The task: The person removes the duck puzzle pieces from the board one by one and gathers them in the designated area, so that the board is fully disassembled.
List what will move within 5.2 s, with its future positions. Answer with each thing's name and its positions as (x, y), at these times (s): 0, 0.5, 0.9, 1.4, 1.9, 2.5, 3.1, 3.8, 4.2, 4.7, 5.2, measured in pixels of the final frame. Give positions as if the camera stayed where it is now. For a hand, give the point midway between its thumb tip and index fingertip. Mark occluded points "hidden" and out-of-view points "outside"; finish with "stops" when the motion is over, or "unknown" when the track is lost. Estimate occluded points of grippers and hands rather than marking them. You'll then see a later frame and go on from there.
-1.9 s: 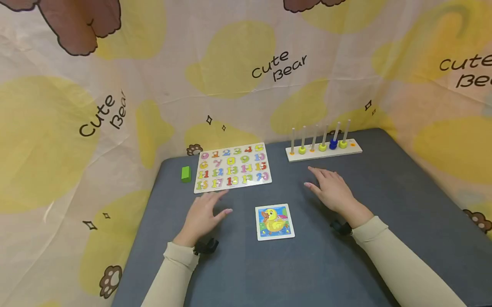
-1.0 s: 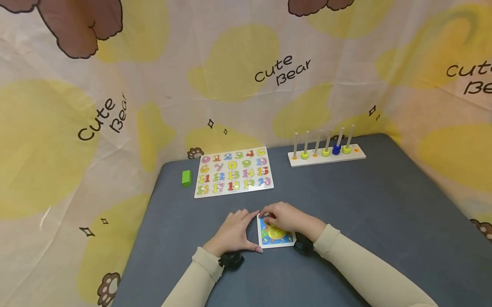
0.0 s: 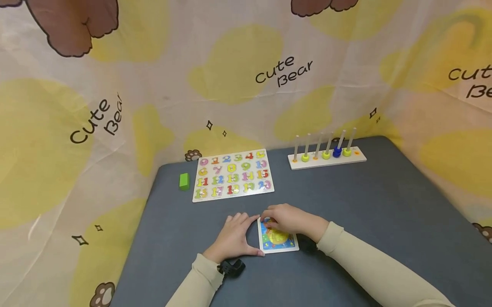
blue and orange puzzle piece: (265, 224) (265, 224) (265, 224) (267, 222) (267, 221) (269, 220) (291, 198) (323, 202) stops
right hand: (260, 227) (260, 223) (259, 224) (261, 221) (264, 221) (265, 220) (289, 198) (319, 200) (320, 200) (312, 197) (268, 226)

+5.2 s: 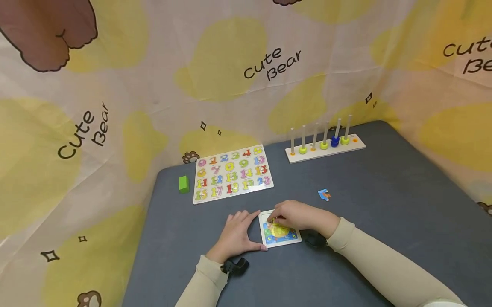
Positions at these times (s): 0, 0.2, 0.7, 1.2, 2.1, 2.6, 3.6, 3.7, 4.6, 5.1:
yellow duck-head puzzle piece: (276, 220) (276, 220) (275, 216) (273, 215) (275, 214) (275, 212) (334, 182) (338, 182) (339, 186) (341, 186)
right hand: (269, 222) (266, 224) (267, 221) (267, 221) (270, 216) (267, 214) (330, 183) (333, 184) (335, 188) (289, 211)

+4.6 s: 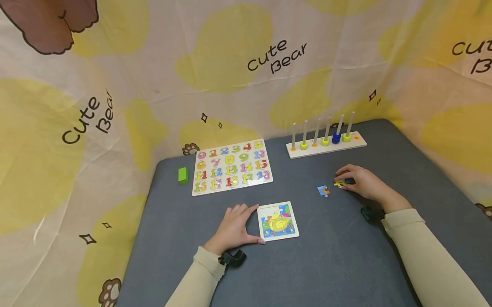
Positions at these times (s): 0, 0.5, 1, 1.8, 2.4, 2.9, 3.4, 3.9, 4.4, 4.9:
right hand: (335, 185) (289, 207) (278, 217) (277, 214) (278, 213) (280, 213) (278, 213) (280, 213) (280, 217) (280, 219)

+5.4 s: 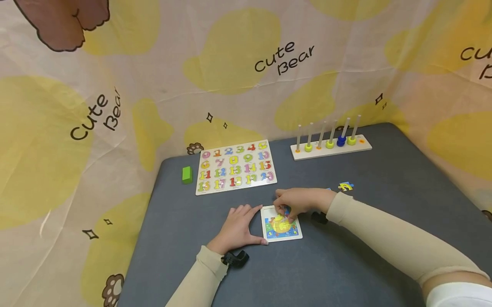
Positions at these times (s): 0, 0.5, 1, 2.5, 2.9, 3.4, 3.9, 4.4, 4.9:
blue, green and pink puzzle piece: (287, 211) (295, 197) (331, 179) (367, 179) stops
right hand: (284, 220) (290, 204) (327, 182) (361, 181) (360, 181) (350, 175) (278, 204) (265, 222) (265, 223)

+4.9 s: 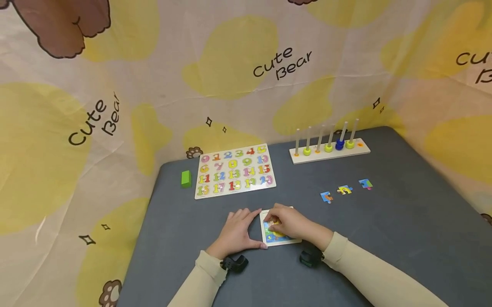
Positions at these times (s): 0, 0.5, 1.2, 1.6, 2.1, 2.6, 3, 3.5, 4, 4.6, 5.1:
green, orange and yellow puzzle piece: (270, 228) (271, 225) (270, 226) (272, 225) (271, 226) (304, 203) (328, 196) (331, 212) stops
right hand: (264, 227) (264, 226) (266, 229) (267, 229) (268, 228) (301, 207) (328, 199) (330, 210) (331, 210) (325, 210) (278, 222)

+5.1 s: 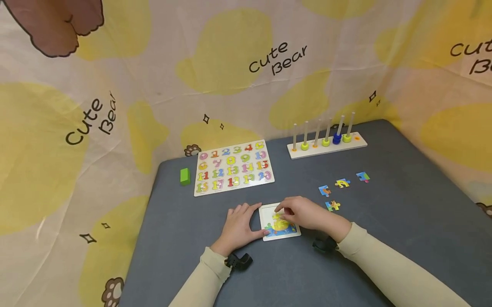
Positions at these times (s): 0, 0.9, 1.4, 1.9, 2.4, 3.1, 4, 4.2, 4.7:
yellow duck-body puzzle piece: (279, 220) (279, 219) (279, 219) (278, 217) (279, 217) (280, 217) (291, 209) (308, 203) (350, 192)
left hand: (262, 218) (262, 219) (262, 219) (261, 218) (262, 218) (269, 234) (270, 238) (269, 230) (267, 221)
right hand: (277, 217) (275, 219) (275, 219) (274, 218) (276, 220) (275, 222) (285, 207) (306, 200) (344, 185)

